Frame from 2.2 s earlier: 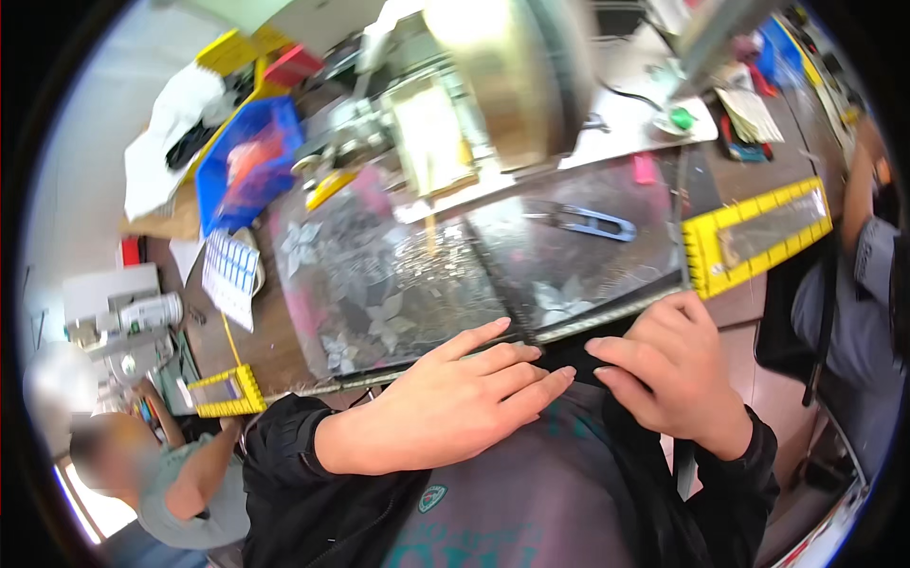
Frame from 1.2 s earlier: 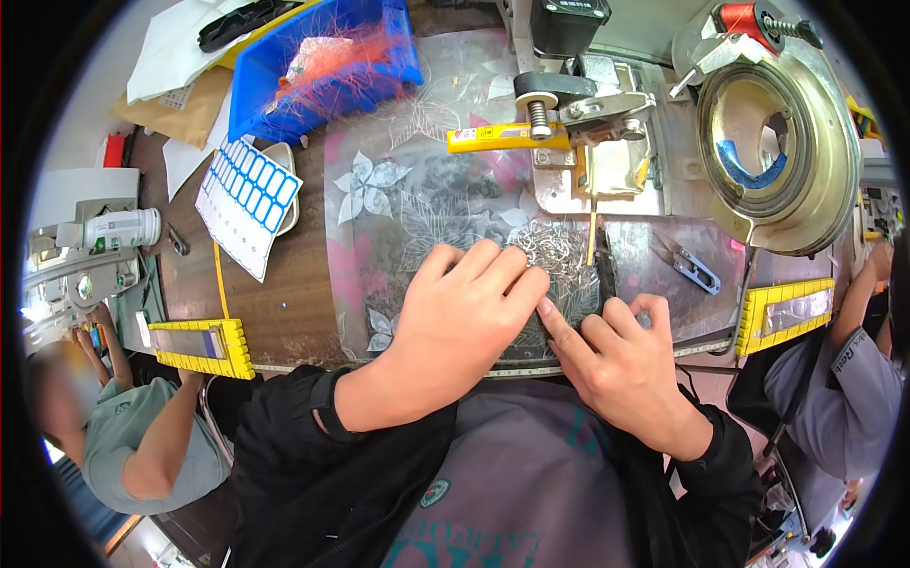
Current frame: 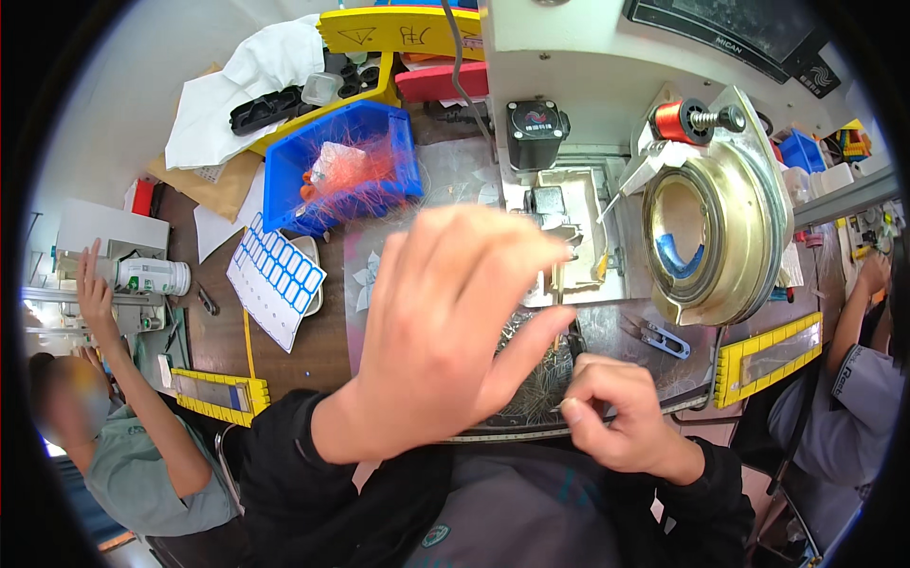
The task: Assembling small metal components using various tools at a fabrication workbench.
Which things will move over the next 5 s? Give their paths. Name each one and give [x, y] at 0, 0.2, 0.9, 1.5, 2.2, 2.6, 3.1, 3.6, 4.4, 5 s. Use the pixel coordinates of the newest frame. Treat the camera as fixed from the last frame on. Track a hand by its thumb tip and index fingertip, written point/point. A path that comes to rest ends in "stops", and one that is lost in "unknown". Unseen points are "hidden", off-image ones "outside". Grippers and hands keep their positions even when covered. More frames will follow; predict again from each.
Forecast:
small metal ring component: [556, 409] [558, 395] [564, 325] [567, 259] [580, 237] [587, 241] [587, 226] hidden hidden hidden
left hand: [538, 307]/[551, 257] [588, 265]/[583, 208] [579, 250]/[583, 254] [495, 275]/[496, 288] [456, 194]/[485, 209] [488, 246]/[500, 182] [498, 268]/[530, 215] [492, 221]/[530, 187] [491, 179]/[504, 199] [492, 179]/[511, 193]
right hand: [562, 404]/[578, 411] [546, 420]/[565, 422] [546, 417]/[568, 416] [584, 267]/[581, 281] [585, 237]/[589, 257] [598, 234]/[595, 258] [590, 221]/[601, 254] [590, 241]/[585, 269] [594, 449]/[604, 430] unknown

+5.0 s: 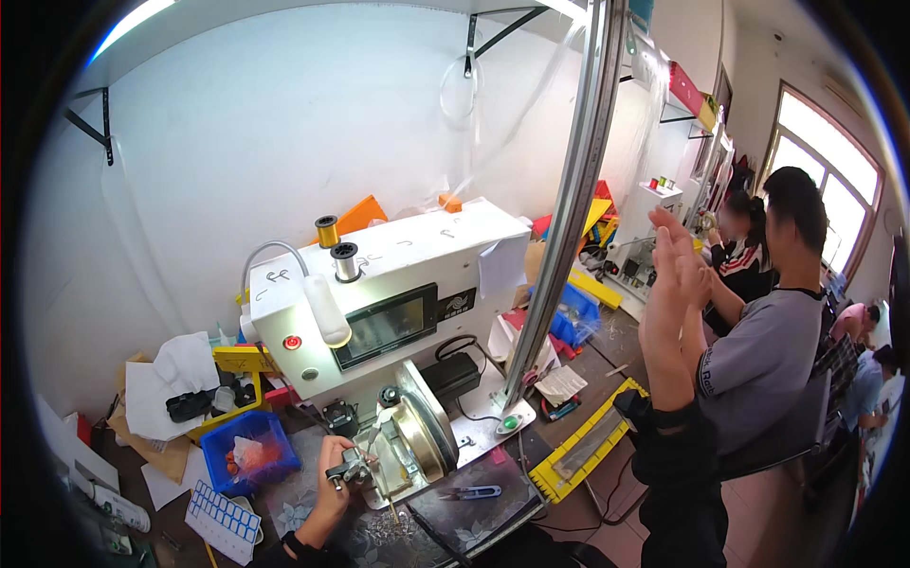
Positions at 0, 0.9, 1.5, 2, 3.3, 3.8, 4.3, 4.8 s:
left hand: [335, 443]/[350, 447] [333, 438]/[350, 442] [292, 459]/[290, 446] outside/[416, 563] [314, 513]/[315, 517] [436, 523]/[433, 520] [408, 510]/[410, 505] [391, 470]/[390, 439]
right hand: [663, 226]/[657, 208] [677, 216]/[670, 206] [604, 364]/[601, 373] outside [610, 477]/[617, 476] outside/[409, 478] [511, 416]/[514, 417] [447, 421]/[443, 416]

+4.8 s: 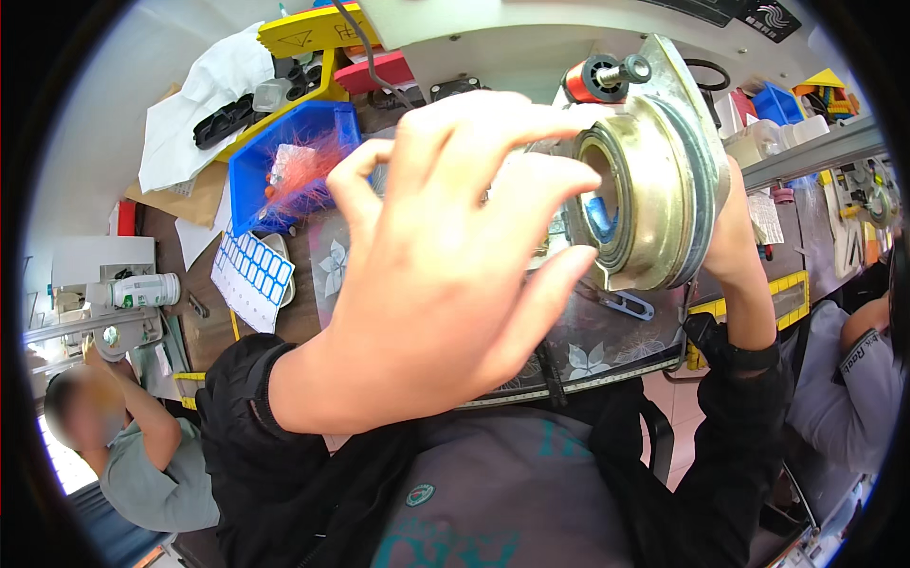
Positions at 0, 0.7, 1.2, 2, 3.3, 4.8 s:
left hand: [543, 253]/[570, 184] [541, 200]/[571, 188] [536, 215]/[566, 198] [541, 215]/[573, 196] [410, 232]/[410, 221] [442, 191]/[462, 177]
right hand: [646, 187]/[641, 175] [633, 200]/[632, 173] [635, 204]/[631, 178] [634, 205]/[629, 178] [712, 199]/[714, 208] [787, 254]/[782, 278]

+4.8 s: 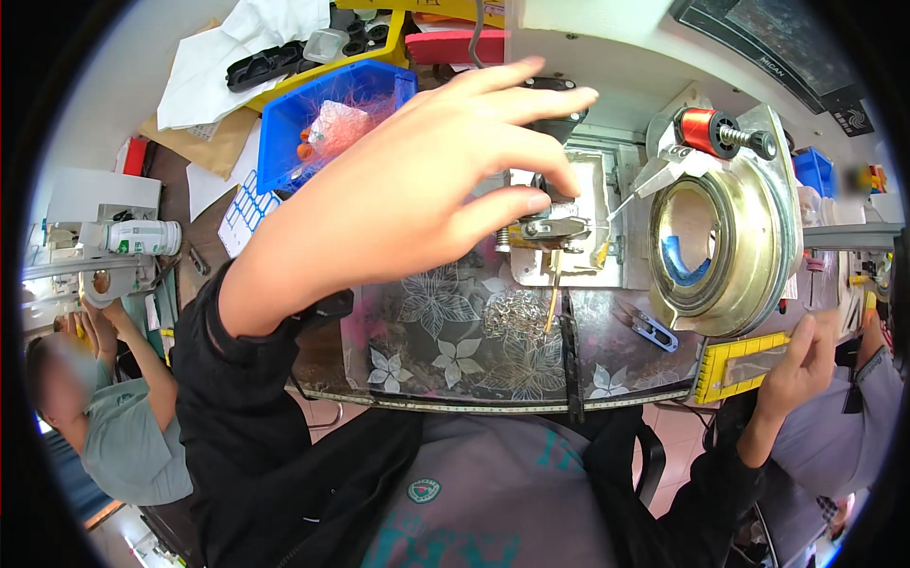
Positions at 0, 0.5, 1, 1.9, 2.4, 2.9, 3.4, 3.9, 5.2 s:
thin wooden applicator stick: [552, 304] [552, 304] [552, 304] [552, 304] [582, 318] [617, 334] [657, 354] [662, 339] [536, 304]
left hand: [526, 193]/[547, 183] [521, 229]/[548, 225] [557, 339]/[563, 336] [596, 195]/[602, 184] [526, 293]/[555, 288] [533, 319]/[566, 315] [525, 313]/[557, 308] [520, 310]/[551, 306] [517, 322]/[542, 317]
right hand: [807, 313]/[797, 333] [589, 417]/[607, 402] [597, 272]/[580, 298] [597, 176]/[582, 161] [581, 275]/[583, 216] [561, 318]/[544, 287] [644, 503]/[666, 475] [647, 507]/[671, 468] [668, 353]/[674, 356]

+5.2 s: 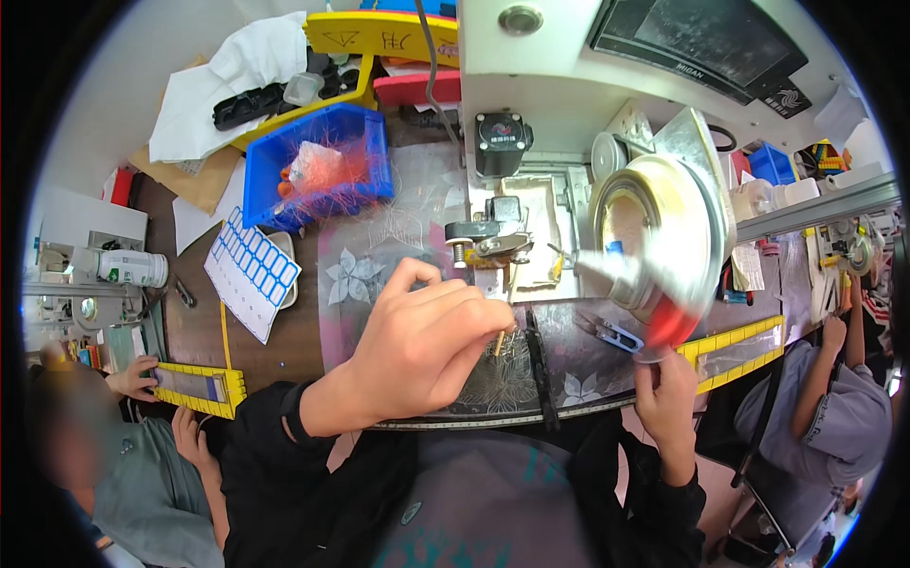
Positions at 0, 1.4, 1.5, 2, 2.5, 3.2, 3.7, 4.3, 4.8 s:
left hand: [484, 332]/[505, 323] [430, 272]/[441, 265] [421, 271]/[433, 258] [442, 261]/[444, 198] [450, 259]/[464, 214] outside unknown
right hand: [639, 358]/[645, 361] [635, 337]/[641, 341] [635, 334]/[640, 339] [625, 334]/[634, 338] [627, 328]/[634, 332] [632, 320]/[638, 323] [630, 321]/[636, 325] stops

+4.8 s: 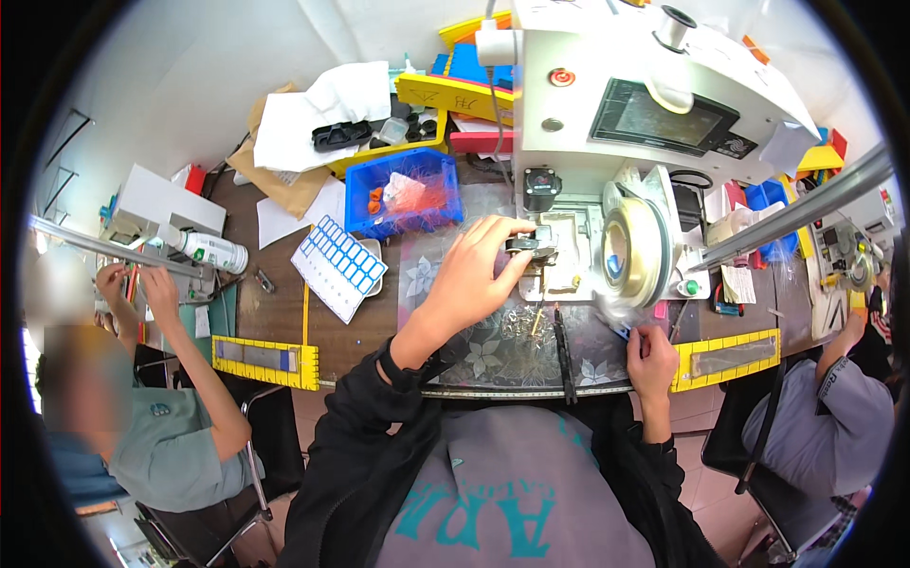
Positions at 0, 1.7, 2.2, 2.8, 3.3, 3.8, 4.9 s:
blue thread snips: [617, 327] [617, 327] [617, 327] [622, 338] [621, 335] [576, 309] [567, 282]
right hand: [635, 332]/[639, 334] [642, 330]/[647, 332] [634, 330]/[638, 331] [615, 347]/[632, 333] [634, 341]/[633, 336] [577, 313]/[559, 320] [576, 270]/[558, 300]

